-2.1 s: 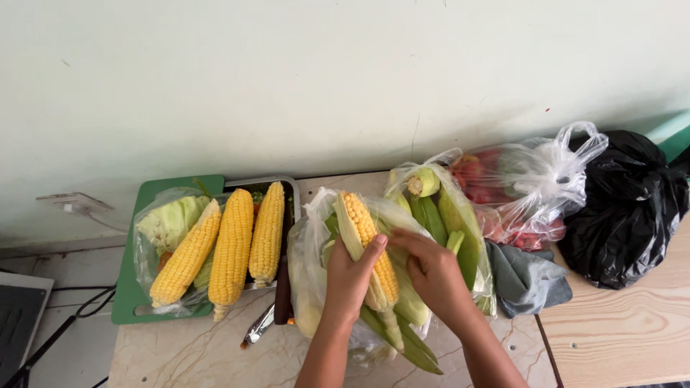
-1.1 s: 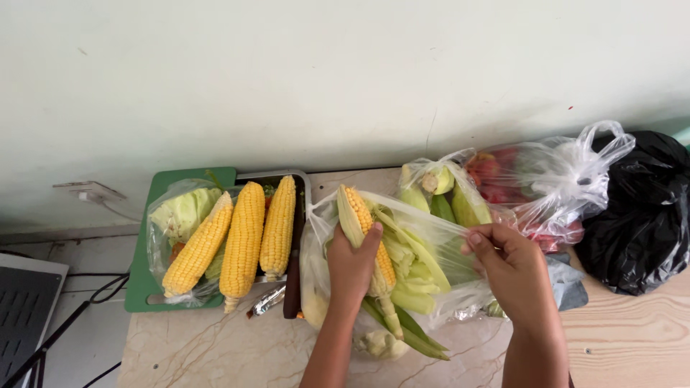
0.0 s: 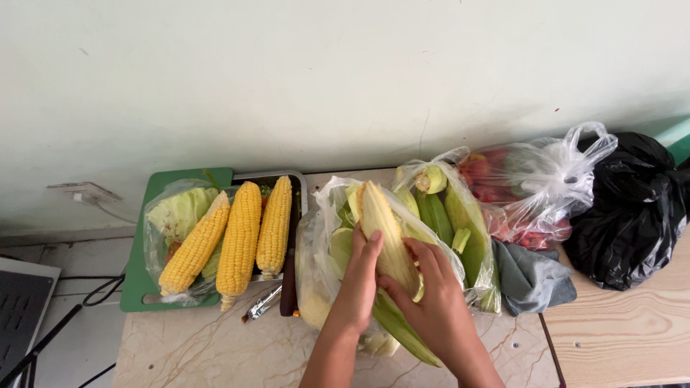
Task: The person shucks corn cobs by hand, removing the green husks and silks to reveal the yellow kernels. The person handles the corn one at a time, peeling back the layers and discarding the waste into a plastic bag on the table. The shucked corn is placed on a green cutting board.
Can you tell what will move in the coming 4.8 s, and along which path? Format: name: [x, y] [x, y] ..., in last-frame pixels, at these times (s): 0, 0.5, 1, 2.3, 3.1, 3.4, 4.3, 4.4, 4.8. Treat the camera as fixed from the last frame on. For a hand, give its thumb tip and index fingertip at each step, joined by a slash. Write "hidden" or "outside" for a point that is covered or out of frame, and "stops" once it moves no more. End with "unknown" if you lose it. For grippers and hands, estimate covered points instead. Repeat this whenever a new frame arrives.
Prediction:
yellow corn cob: [388, 241] [401, 246] [404, 260] [377, 246] [363, 241] [371, 248] [382, 247] [379, 248] [374, 241]
pale green corn husk: [388, 237] [413, 240] [431, 255] [451, 246] [448, 263] [448, 270] [448, 283] [445, 280] [463, 247]
left hand: [373, 232]/[370, 217] [385, 245]/[401, 232] [402, 260]/[404, 237] [385, 235]/[385, 228] [379, 233]/[357, 221] [386, 240]/[363, 224] [431, 253]/[410, 238] [429, 256]/[408, 237] [419, 262]/[401, 236]
right hand: [388, 280]/[409, 242] [416, 269]/[423, 252] [434, 255]/[437, 254] [452, 236]/[443, 247] [425, 272]/[415, 255] [437, 271]/[428, 267] [449, 266]/[451, 253] [446, 263]/[449, 258] [437, 260]/[432, 253]

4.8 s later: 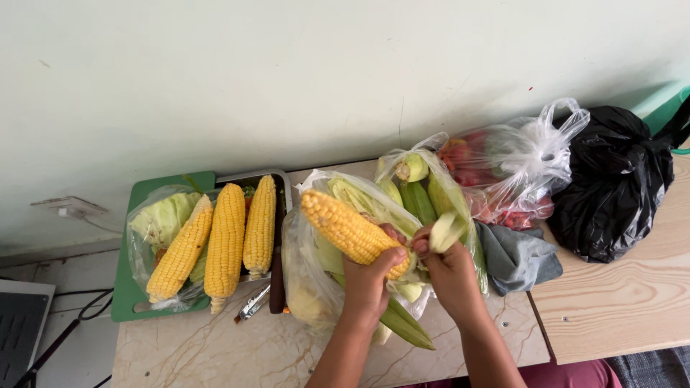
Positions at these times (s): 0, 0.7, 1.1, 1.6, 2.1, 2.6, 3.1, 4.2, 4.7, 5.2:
yellow corn cob: [355, 234] [366, 242] [371, 232] [362, 235] [336, 235] [379, 238] [373, 237] [354, 232] [370, 237] [368, 241]
pale green corn husk: [444, 234] [490, 230] [460, 213] [423, 234] [372, 228] hidden hidden hidden hidden hidden
short pale corn stalk: hidden hidden hidden hidden hidden hidden hidden [386, 321] [382, 329] [379, 338]
left hand: [400, 252]/[382, 228] [414, 254]/[388, 227] [407, 263]/[393, 236] [384, 275]/[378, 246] [335, 235]/[319, 221] [368, 233]/[380, 218] [365, 234]/[373, 224] [348, 230]/[356, 219] [355, 235]/[370, 219] [341, 231]/[377, 232]
right hand: [420, 249]/[415, 242] [457, 217]/[454, 225] [430, 228]/[432, 229] [422, 253]/[414, 252] [386, 255]/[373, 219] [385, 202]/[390, 171] [400, 214]/[399, 215] [400, 241]/[392, 232] [375, 223]/[379, 193] [406, 215]/[403, 196]

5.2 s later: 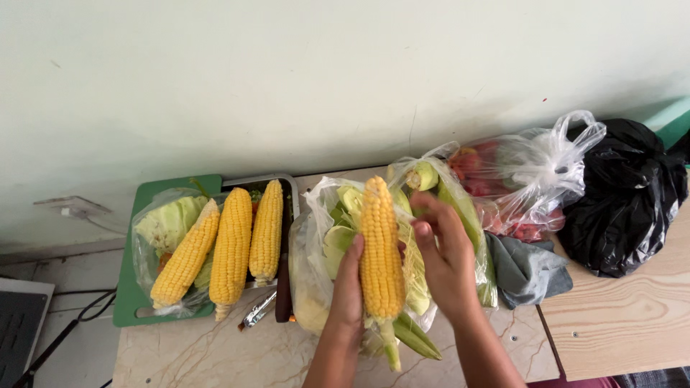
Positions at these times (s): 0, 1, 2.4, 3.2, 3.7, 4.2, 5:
yellow corn cob: [381, 248] [379, 250] [435, 223] [448, 214] [441, 224] [455, 215] [432, 229]
left hand: [355, 237]/[390, 239] [352, 235]/[388, 234] [403, 243]/[374, 197] [417, 249]/[416, 257] [447, 237]/[414, 228] [410, 244]/[413, 226] [401, 255]/[403, 271]
right hand: [421, 224]/[419, 205] [397, 217]/[396, 217] [429, 260]/[442, 223] [436, 252]/[465, 216] [432, 266]/[454, 227] [443, 252]/[462, 218] [422, 269]/[448, 230]

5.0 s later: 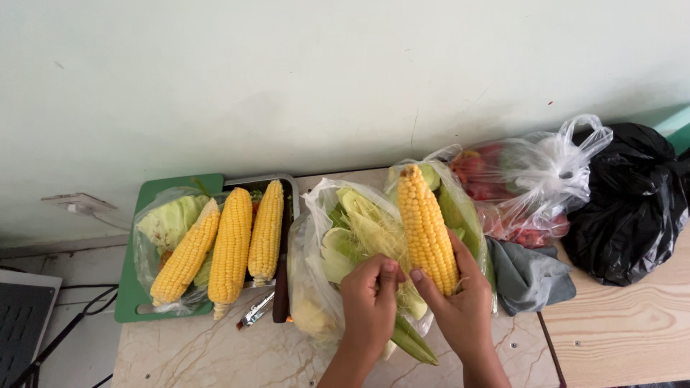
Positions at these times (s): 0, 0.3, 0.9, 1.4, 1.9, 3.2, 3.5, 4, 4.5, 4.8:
yellow corn cob: [427, 231] [399, 228] [362, 238] [362, 247] [341, 238] [323, 243] [338, 237] [353, 232] [364, 228] [363, 226]
short pale corn stalk: hidden hidden hidden [435, 275] hidden [407, 275] hidden hidden hidden hidden
left hand: [395, 257]/[397, 273] [416, 246]/[396, 216] [400, 244]/[354, 220] [395, 251]/[344, 229] [377, 238]/[322, 226] [352, 247]/[305, 221] [353, 230]/[335, 215] [369, 223]/[362, 210] [382, 224]/[377, 213] [381, 223]/[374, 210]
right hand: [416, 271]/[444, 231] [405, 283]/[430, 226] [438, 250]/[432, 246] [440, 276]/[430, 263] [406, 283]/[417, 257] [432, 261]/[407, 228] [406, 277]/[401, 263] [415, 266]/[416, 276] [416, 275]/[419, 286] [416, 271]/[419, 280]

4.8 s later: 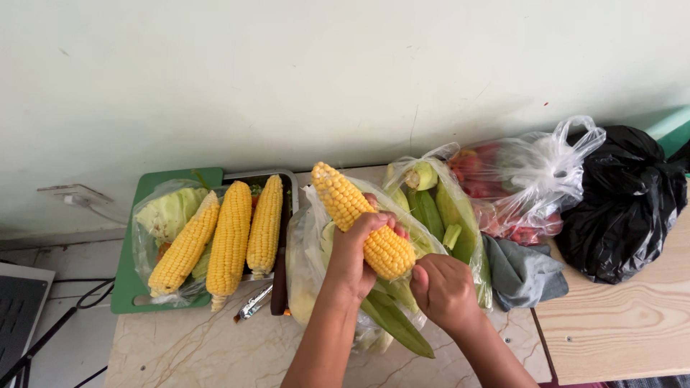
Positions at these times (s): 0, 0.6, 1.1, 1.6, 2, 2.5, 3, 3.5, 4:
yellow corn cob: [363, 221] [360, 228] [345, 241] [331, 238] [342, 242] [413, 223] [411, 240] [430, 224] [399, 251]
short pale corn stalk: hidden hidden hidden [401, 250] [383, 218] stops
left hand: [382, 218]/[375, 205] [381, 229]/[368, 201] [370, 232]/[350, 222] [354, 222]/[333, 215] [303, 224]/[341, 216] [372, 224]/[383, 218] [398, 230]/[370, 182] [411, 244]/[411, 258] [378, 219]/[389, 212]
right hand: [416, 265]/[419, 275] [410, 276]/[415, 259] [403, 277]/[408, 247] [406, 262]/[414, 261] [424, 247]/[410, 213] [416, 262]/[423, 227] [418, 279]/[427, 245] [430, 259]/[434, 233] [412, 281]/[406, 253]

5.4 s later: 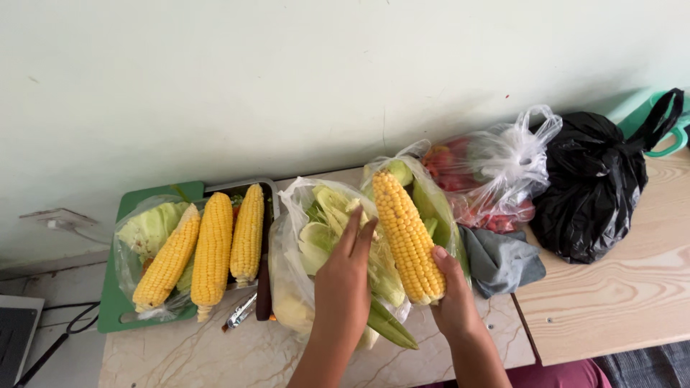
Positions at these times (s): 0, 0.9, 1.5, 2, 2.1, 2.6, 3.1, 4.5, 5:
yellow corn cob: [409, 238] [566, 244] [551, 258] [568, 267] [568, 264] [565, 268] [560, 268] [560, 296] [561, 306]
gray cloth: [501, 259] [494, 254] [479, 255] [507, 254] [507, 255] [499, 254] [495, 253] [517, 262] [517, 262]
left hand: [358, 262]/[370, 221] [522, 291]/[531, 256] [498, 282]/[501, 281] [543, 282]/[553, 268] [541, 282]/[552, 263] [565, 292]/[545, 255] [576, 286]/[540, 267] [558, 329]/[538, 283] [548, 299]/[560, 295]
right hand: [442, 251]/[415, 242] [561, 261]/[570, 263] [544, 279]/[575, 271] [564, 275]/[594, 266] [564, 252]/[590, 241] [585, 260]/[582, 257] [578, 280]/[576, 276] [589, 288]/[585, 291] [598, 295]/[595, 297]

